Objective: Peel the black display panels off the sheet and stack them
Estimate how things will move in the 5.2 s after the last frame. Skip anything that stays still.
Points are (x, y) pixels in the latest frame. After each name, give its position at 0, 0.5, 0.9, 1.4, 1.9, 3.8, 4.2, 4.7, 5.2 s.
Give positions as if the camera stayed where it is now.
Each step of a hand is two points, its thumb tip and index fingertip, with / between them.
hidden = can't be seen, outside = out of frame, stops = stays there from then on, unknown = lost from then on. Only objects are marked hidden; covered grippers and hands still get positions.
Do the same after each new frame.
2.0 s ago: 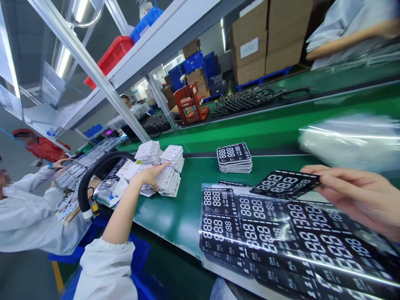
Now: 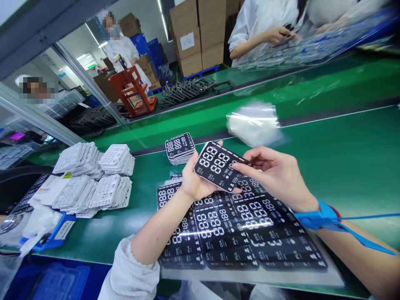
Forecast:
black display panel: (221, 167) (230, 177) (212, 173) (176, 140) (176, 145) stops
white plastic display plate: (218, 168) (229, 175) (213, 174) (177, 143) hidden hidden hidden hidden hidden
black display panel: hidden hidden hidden hidden hidden hidden (229, 153) (225, 159) (221, 167)
white plastic display plate: hidden hidden hidden hidden hidden (108, 194) (191, 155) (212, 170) (216, 169)
clear backing film: hidden hidden hidden (258, 134) (290, 97) hidden hidden hidden hidden
left hand: (200, 149)/(224, 143) (235, 169)/(232, 162) (214, 159)/(221, 149) (175, 139)/(162, 130) (198, 153)/(191, 133) (126, 193)/(107, 180) (204, 173)/(190, 132) (194, 150)/(216, 147) (194, 150)/(211, 139)

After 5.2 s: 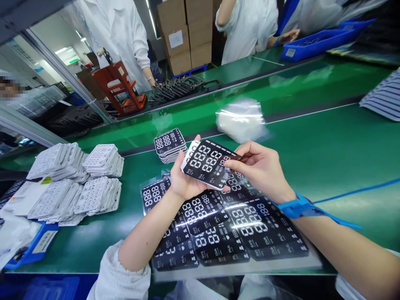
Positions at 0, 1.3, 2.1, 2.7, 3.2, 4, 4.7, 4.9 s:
black display panel: (211, 164) (210, 166) (217, 169) (217, 174) (163, 136) (168, 142) stops
white plastic display plate: (206, 167) (207, 168) (212, 168) (213, 172) (163, 139) hidden hidden hidden
clear backing film: hidden hidden hidden hidden (229, 142) (241, 112) hidden hidden
left hand: (184, 148)/(201, 137) (190, 148)/(201, 138) (212, 162)/(218, 153) (221, 163)/(220, 153) (159, 137)/(153, 128) (195, 187)/(182, 157) (201, 216)/(189, 174) (202, 213)/(193, 177)
right hand: (221, 162)/(236, 162) (218, 165)/(230, 165) (209, 191)/(221, 195) (208, 185)/(227, 189) (247, 130)/(237, 136) (235, 121)/(231, 115) (204, 192)/(199, 166) (201, 185)/(203, 181)

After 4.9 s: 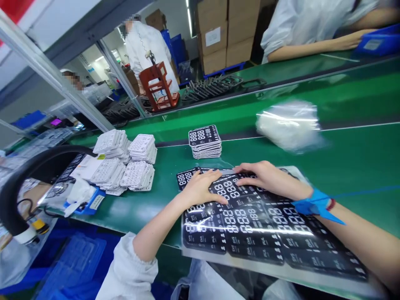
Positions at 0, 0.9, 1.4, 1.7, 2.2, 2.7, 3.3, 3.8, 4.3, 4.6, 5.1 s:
black display panel: hidden (267, 167) (257, 168) (254, 161) (261, 151) (256, 151) (253, 159) (250, 160) (250, 161) (249, 162) (254, 163)
white plastic display plate: hidden (133, 178) (136, 176) (137, 171) (199, 147) (244, 161) (246, 160) (246, 161) (248, 160) (249, 162) (256, 158)
left hand: (233, 205)/(226, 172) (205, 214)/(201, 176) (129, 194)/(138, 165) (139, 182)/(146, 149) (194, 142)/(199, 128) (227, 144)/(260, 148) (223, 142)/(257, 138) (224, 143)/(254, 138) (226, 142)/(253, 138) (228, 142)/(255, 138) (252, 150)/(258, 148)
right hand: (234, 179)/(235, 177) (286, 155)/(287, 161) (279, 158)/(275, 160) (271, 162)/(277, 155) (278, 151)/(276, 152) (273, 150)/(286, 150) (271, 157)/(285, 157) (266, 160)/(282, 159) (266, 160)/(281, 160) (263, 161)/(278, 162) (248, 183)/(258, 180)

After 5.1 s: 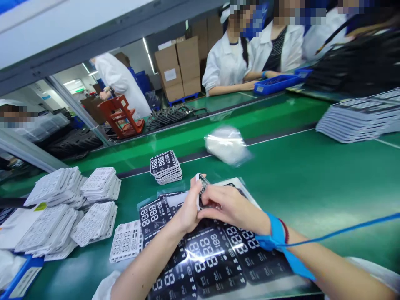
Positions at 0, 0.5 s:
black display panel: (203, 190) (201, 180)
white plastic display plate: (199, 188) (196, 179)
left hand: (200, 177)/(206, 173) (194, 176)/(198, 171)
right hand: (198, 214)/(208, 207) (187, 212)/(199, 209)

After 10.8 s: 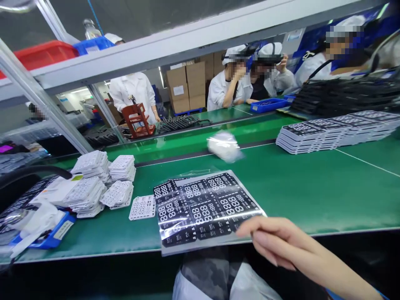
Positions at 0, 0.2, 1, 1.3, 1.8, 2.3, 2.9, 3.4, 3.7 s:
white plastic display plate: (143, 208) (143, 208) (143, 208) (143, 208) (143, 208) (143, 208) (148, 208) (160, 159) (186, 153)
black display panel: hidden hidden hidden hidden hidden (222, 181) (213, 172) (211, 159) (210, 152)
sheet of black display panels: (203, 208) (203, 214) (213, 208) (211, 205) (210, 201) (201, 198) (208, 193) stops
right hand: (249, 231)/(235, 236) (227, 214)/(221, 204) (236, 236)/(221, 217) (210, 204)/(203, 195) (189, 184)/(191, 187) (210, 160)/(209, 172) (215, 157)/(216, 162) unknown

